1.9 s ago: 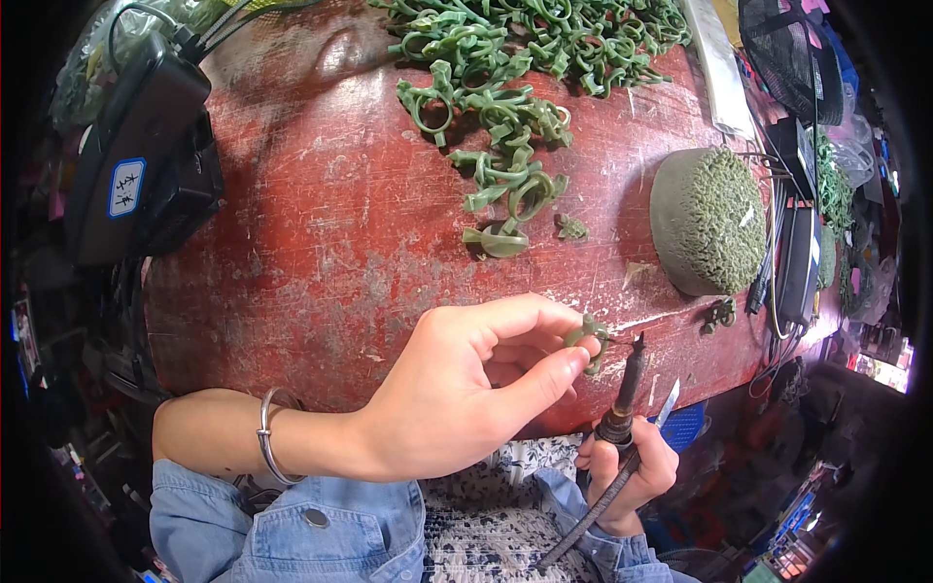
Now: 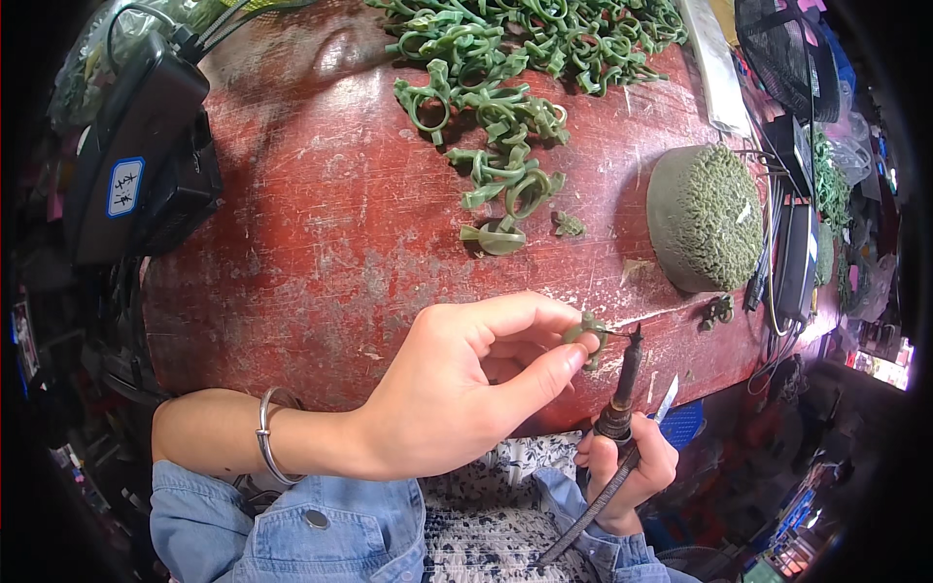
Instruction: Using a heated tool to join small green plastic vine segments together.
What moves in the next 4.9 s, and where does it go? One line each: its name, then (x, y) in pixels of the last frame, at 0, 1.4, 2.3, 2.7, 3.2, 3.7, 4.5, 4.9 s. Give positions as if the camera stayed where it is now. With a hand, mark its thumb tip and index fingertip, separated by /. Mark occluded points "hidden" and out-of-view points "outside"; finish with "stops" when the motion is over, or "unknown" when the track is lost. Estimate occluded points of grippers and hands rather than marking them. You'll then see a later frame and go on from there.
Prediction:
black heated soldering pen: (622, 389) (787, 236) (759, 286) stops
thin metal craft knife: (611, 485) (750, 310) (579, 324) (572, 326) (670, 370) (650, 391) (621, 372) (625, 376)
small green plastic ring: (588, 338) (571, 309) (501, 253) (608, 286) (683, 312) hidden hidden hidden
bunch of green plastic rings: hidden hidden hidden (377, 143) (427, 237) (405, 204) (453, 262) (496, 254)
green plastic vine segment: (493, 236) (493, 236) hidden hidden hidden hidden (552, 230) (572, 272)
left hand: (567, 361)/(582, 333) (552, 327)/(562, 307) (490, 146)/(473, 98) (445, 143)/(477, 100) (527, 240)/(533, 222) (511, 192)/(521, 182) (551, 277)/(548, 180) (510, 270)/(532, 220)
right hand: (576, 441)/(608, 418) (773, 246)/(779, 270) (541, 266)/(554, 234) (531, 277)/(554, 271) (654, 327)/(678, 323) (635, 303)/(642, 281) (570, 296)/(596, 282) (586, 320)/(609, 310)

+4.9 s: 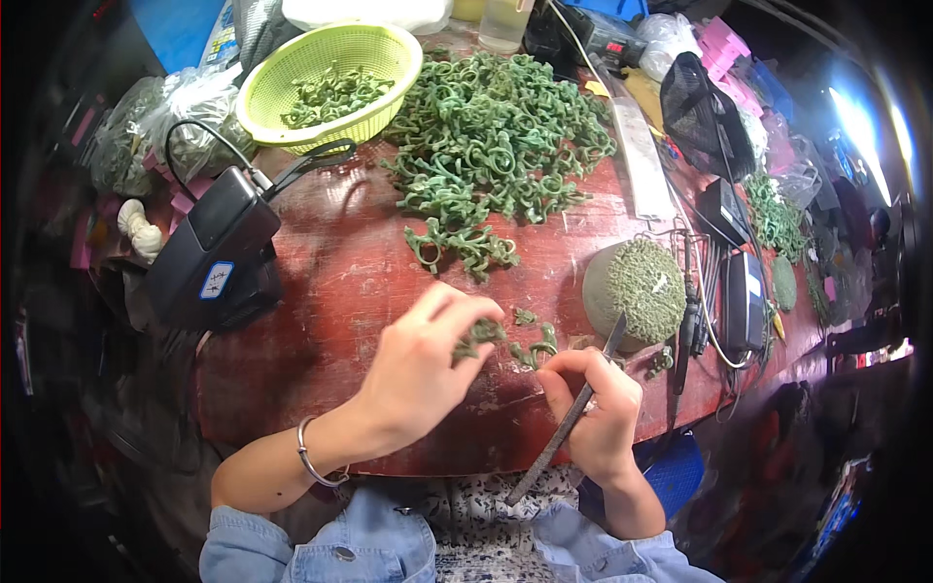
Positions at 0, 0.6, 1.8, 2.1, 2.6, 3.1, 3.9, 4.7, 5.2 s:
thin metal craft knife: (574, 412) (593, 466) (620, 500) (620, 503) (625, 505) (634, 512) (650, 489) (664, 477) (667, 469)
bunch of green plastic rings: (475, 340) (483, 417) (477, 430) (474, 440) (472, 439) (471, 437) (475, 429) (481, 437) (483, 448)
green plastic vine segment: (534, 350) (545, 410) (532, 427) (533, 434) (532, 436) (533, 444) (532, 434) (537, 442) (545, 450)
left hand: (486, 350)/(496, 317) (541, 454)/(567, 381) (538, 455)/(542, 396) (540, 467)/(546, 398) (536, 488)/(551, 411) (532, 499)/(554, 426) (535, 485)/(555, 420) (535, 483)/(574, 423) (528, 481)/(583, 434)
right hand: (542, 378)/(555, 368) (541, 433)/(561, 415) (571, 502)/(558, 453) (568, 506)/(556, 457) (580, 507)/(569, 460) (585, 523)/(586, 473) (617, 498)/(598, 445) (624, 492)/(594, 448) (642, 478)/(608, 440)

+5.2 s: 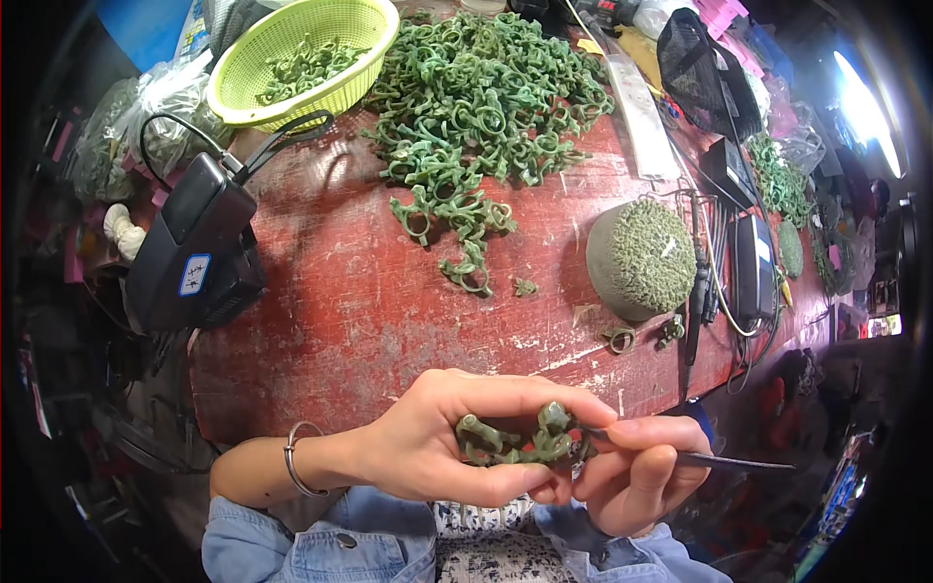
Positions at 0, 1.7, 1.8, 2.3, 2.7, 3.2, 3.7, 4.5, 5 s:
thin metal craft knife: (685, 458) (677, 486) (671, 476) (657, 505) (661, 498) (693, 425) (694, 482) (674, 496) (663, 474)
bunch of green plastic rings: (484, 439) (486, 423) (484, 423) (497, 428) (491, 424) (501, 447) (506, 444) (504, 456) (497, 467)
left hand: (535, 473)/(594, 419) (554, 462)/(603, 402) (552, 462)/(601, 401) (550, 500)/(579, 399) (549, 495)/(571, 403) (557, 502)/(584, 404) (558, 497)/(577, 406) (565, 498)/(587, 394) (554, 483)/(579, 391)
right hand: (658, 468)/(620, 425) (647, 473)/(609, 439) (632, 464)/(599, 435) (615, 504)/(602, 446) (612, 505)/(601, 449) (638, 417)/(624, 396) (681, 498)/(645, 458) (664, 506)/(634, 461) (658, 501)/(612, 456)

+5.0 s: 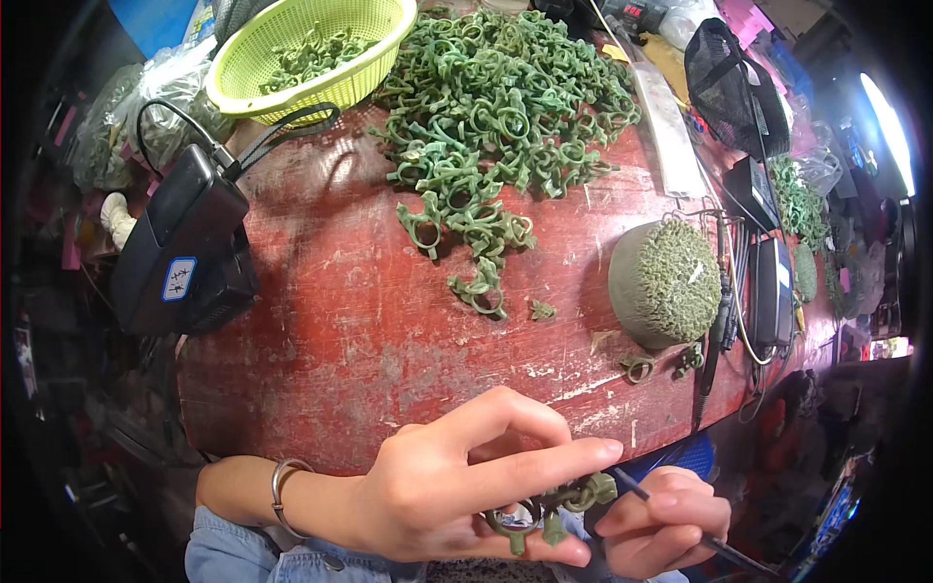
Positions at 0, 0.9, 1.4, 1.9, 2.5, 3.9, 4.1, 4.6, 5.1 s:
thin metal craft knife: (692, 532) (704, 539) (696, 522) (691, 543) (681, 554) (631, 560) (646, 547) (624, 556) (627, 550)
bunch of green plastic rings: (515, 520) (503, 477) (516, 463) (530, 508) (529, 484) (527, 503) (530, 504) (528, 503) (522, 509)
green plastic vine segment: (577, 500) (597, 496) (593, 478) (595, 475) (599, 478) (586, 473) stops
left hand: (574, 536)/(617, 444) (548, 485)/(606, 459) (553, 479)/(607, 453) (565, 491)/(603, 438) (552, 486)/(597, 439) (553, 491)/(595, 433) (561, 497)/(597, 432) (563, 495)/(597, 427) (547, 475)/(599, 428)
right hand: (685, 561)/(640, 510) (671, 556)/(665, 498) (645, 529)/(645, 479) (642, 543)/(636, 492) (635, 567)/(634, 510) (570, 550)/(599, 524) (601, 567)/(623, 526) (578, 547)/(607, 520) (587, 553)/(610, 527)

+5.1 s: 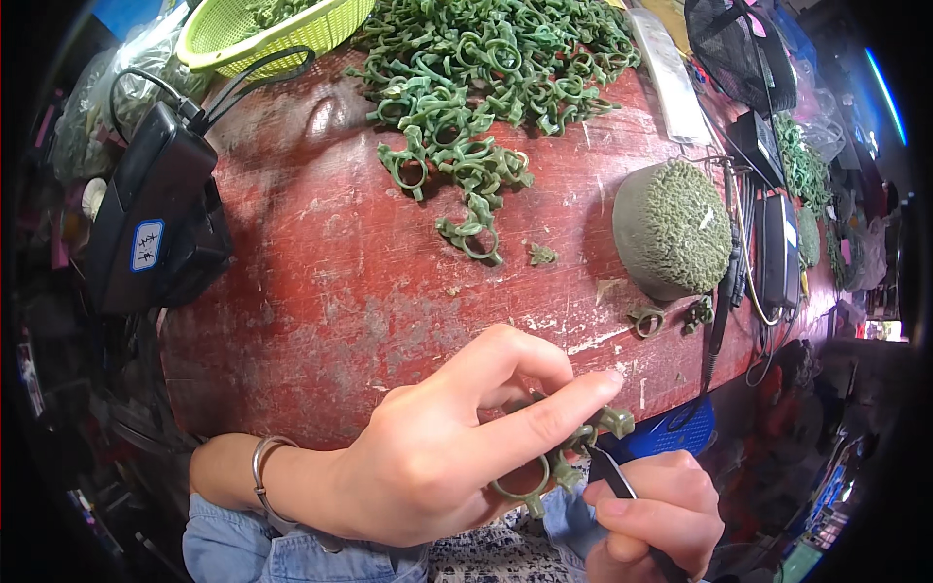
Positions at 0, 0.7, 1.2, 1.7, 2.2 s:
thin metal craft knife: (641, 525) (734, 457) (644, 561) (720, 557) (724, 553)
bunch of green plastic rings: (520, 478) (526, 516) (502, 561) (496, 541) (514, 515)
green plastic vine segment: (590, 436) (602, 499) (605, 509) (603, 490) (601, 470)
left hand: (547, 438)/(603, 383) (577, 511)/(618, 459) (563, 489)/(611, 441) (548, 471)/(608, 427) (547, 475)/(602, 420)
right hand: (596, 529)/(621, 499) (708, 467)/(658, 418) outside/(678, 567) outside/(686, 554) (718, 582)/(677, 534)

